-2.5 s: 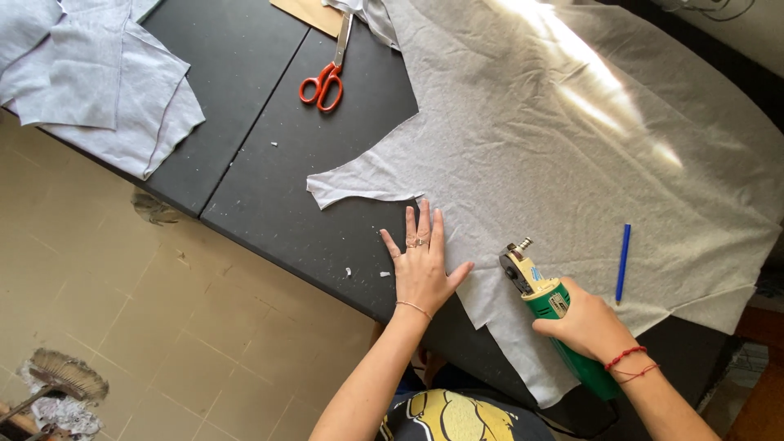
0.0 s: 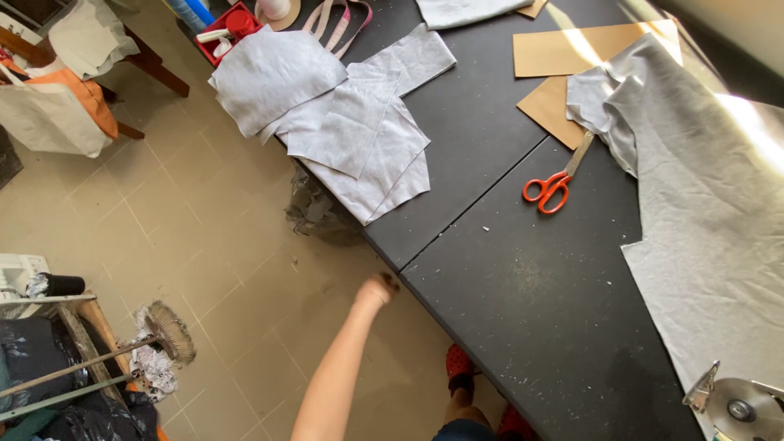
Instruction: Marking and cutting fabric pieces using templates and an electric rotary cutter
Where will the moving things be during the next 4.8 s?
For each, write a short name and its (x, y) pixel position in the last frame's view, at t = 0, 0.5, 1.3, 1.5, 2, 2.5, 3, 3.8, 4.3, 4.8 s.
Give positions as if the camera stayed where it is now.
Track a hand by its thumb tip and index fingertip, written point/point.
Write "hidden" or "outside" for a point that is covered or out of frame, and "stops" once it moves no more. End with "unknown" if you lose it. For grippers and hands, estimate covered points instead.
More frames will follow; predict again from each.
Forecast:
green electric rotary cutter: hidden outside outside outside outside outside outside (767, 413) (734, 357) (723, 301)
left hand: (397, 285)/(389, 283) outside outside outside outside outside (729, 394)/(743, 400) (692, 285)/(694, 289) (665, 294)/(670, 282) (666, 293)/(668, 280)

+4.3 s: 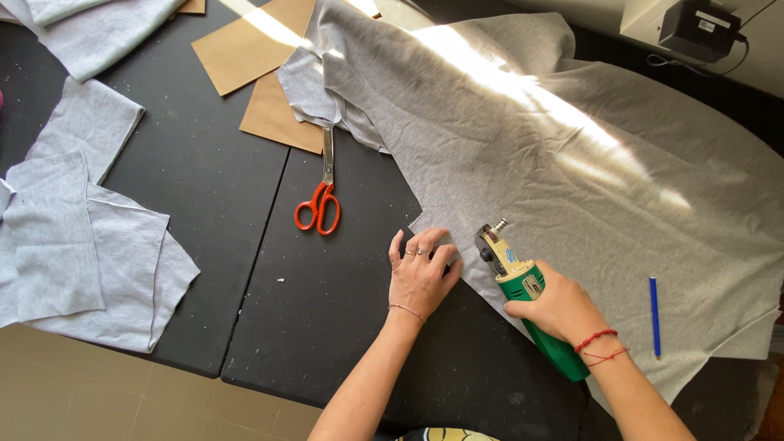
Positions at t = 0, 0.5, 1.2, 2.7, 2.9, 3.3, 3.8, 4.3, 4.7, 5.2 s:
green electric rotary cutter: (524, 289) (498, 249) (474, 191) (472, 337) (448, 328) (425, 312) (428, 317) (419, 373) (425, 378) (427, 403)
left hand: (456, 262)/(451, 253) (455, 260)/(449, 252) (451, 258)/(444, 249) (407, 236)/(419, 226) (400, 237)/(416, 222) (384, 228)/(399, 216) (385, 227)/(401, 213) (399, 239)/(424, 229) (354, 305)/(380, 288) outside
right hand: (500, 310)/(523, 280) (470, 269)/(496, 247) (438, 203)/(465, 185) (446, 349)/(475, 328) (417, 311)/(447, 309) (389, 271)/(415, 288) (393, 282)/(423, 298) (400, 373)/(448, 366) outside/(461, 434) outside

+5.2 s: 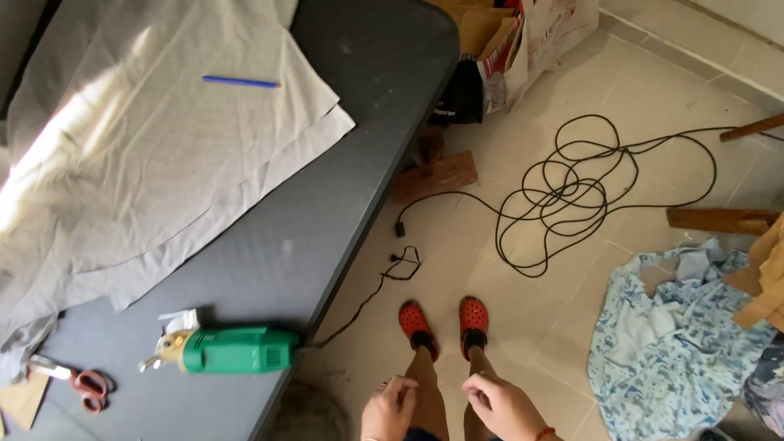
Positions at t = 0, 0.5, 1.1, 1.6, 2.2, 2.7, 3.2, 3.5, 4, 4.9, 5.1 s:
cutter's black plug and cord: (396, 258) (396, 258) (396, 256) (416, 280) (431, 300) (493, 406) (499, 437) (502, 425) (513, 430) (555, 368) (490, 381)
black extension cord with socket: (401, 228) (401, 228) (423, 205) (437, 210) (530, 188) outside outside outside outside (559, 341) (494, 343)
left hand: (406, 391)/(411, 387) (408, 277)/(409, 279) (406, 261)/(402, 260) (421, 281)/(421, 281) (447, 302)/(439, 307) (495, 404)/(478, 406) outside/(491, 418) (498, 428)/(492, 398) (524, 437)/(508, 418) outside/(502, 410) outside
right hand: (470, 396)/(465, 392) (467, 280)/(461, 285) (411, 233)/(408, 229) (423, 254)/(427, 246) (499, 273)/(493, 278) (536, 363)/(521, 368) (535, 387)/(533, 398) (538, 383)/(534, 392) (541, 370)/(534, 376) (569, 360)/(570, 335) (493, 372)/(510, 339)

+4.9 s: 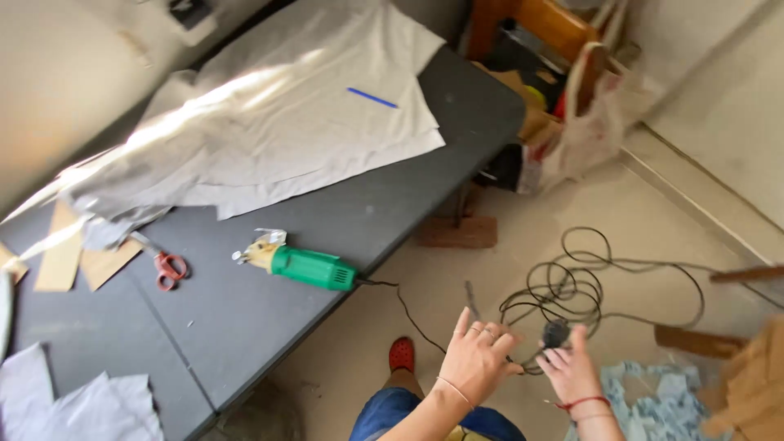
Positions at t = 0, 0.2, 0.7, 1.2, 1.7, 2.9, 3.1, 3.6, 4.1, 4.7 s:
green electric rotary cutter: (301, 265) (301, 265) (282, 262) (256, 249) (218, 234) (204, 185) (201, 182) (177, 177) (161, 221) (122, 211)
cutter's black plug and cord: (551, 344) (510, 318) hidden hidden hidden hidden hidden hidden hidden hidden
black extension cord with socket: (556, 331) (515, 309) (441, 257) (441, 257) hidden hidden hidden hidden hidden hidden
left hand: (519, 372)/(513, 338) (415, 335)/(419, 330) (177, 291)/(182, 288) (176, 230)/(171, 212) (179, 228)/(175, 207) (178, 226)/(174, 207) (176, 226)/(174, 208) (179, 224)/(173, 205) (105, 210)/(103, 214) (144, 209)/(147, 200)
right hand: (563, 342)/(566, 326) (512, 309)/(526, 300) (287, 287)/(284, 245) (237, 256)/(256, 251) (197, 233)/(229, 228) (201, 200)/(221, 188) (202, 198)/(219, 185) (184, 198)/(203, 182) (161, 223)/(198, 213) (130, 201)/(173, 207)

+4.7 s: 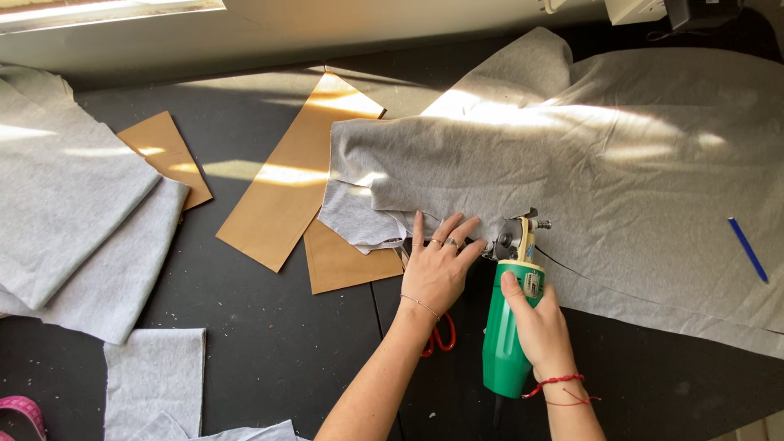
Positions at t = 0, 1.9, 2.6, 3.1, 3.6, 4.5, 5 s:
green electric rotary cutter: (514, 300) hidden hidden (353, 433) outside stops
large grey fabric sheet: (600, 178) (600, 178) (600, 178) (600, 178) (600, 178) (537, 184) (498, 228)
blue pen: (747, 249) (747, 249) (747, 249) (747, 249) (747, 249) outside outside
long grey fabric strip: (649, 314) outside outside outside stops

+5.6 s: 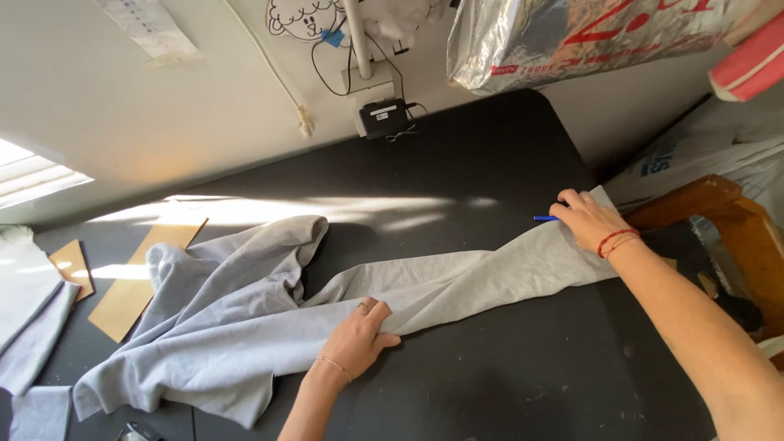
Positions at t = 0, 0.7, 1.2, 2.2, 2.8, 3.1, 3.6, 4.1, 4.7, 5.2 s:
large grey fabric sheet: (343, 300) (340, 334) (329, 316) (377, 348) (386, 357) (360, 340) stops
blue pen: (551, 218) (522, 345) (528, 253) (623, 436) (654, 316) (618, 336) (540, 378) (427, 438) (641, 398) (664, 421)
long rectangular cardboard template: (141, 279) (141, 279) (141, 279) (141, 279) (141, 279) (141, 279) (155, 266) (308, 299) (552, 352) (566, 347)
left hand: (394, 337)/(381, 323) outside/(280, 416) (225, 376)/(225, 362) outside outside (150, 387)/(148, 375) (129, 316)/(96, 330) unknown
right hand: (583, 226)/(557, 217) (537, 337)/(522, 331) (546, 241)/(520, 243) (612, 426)/(604, 411) (648, 326)/(651, 307) unknown

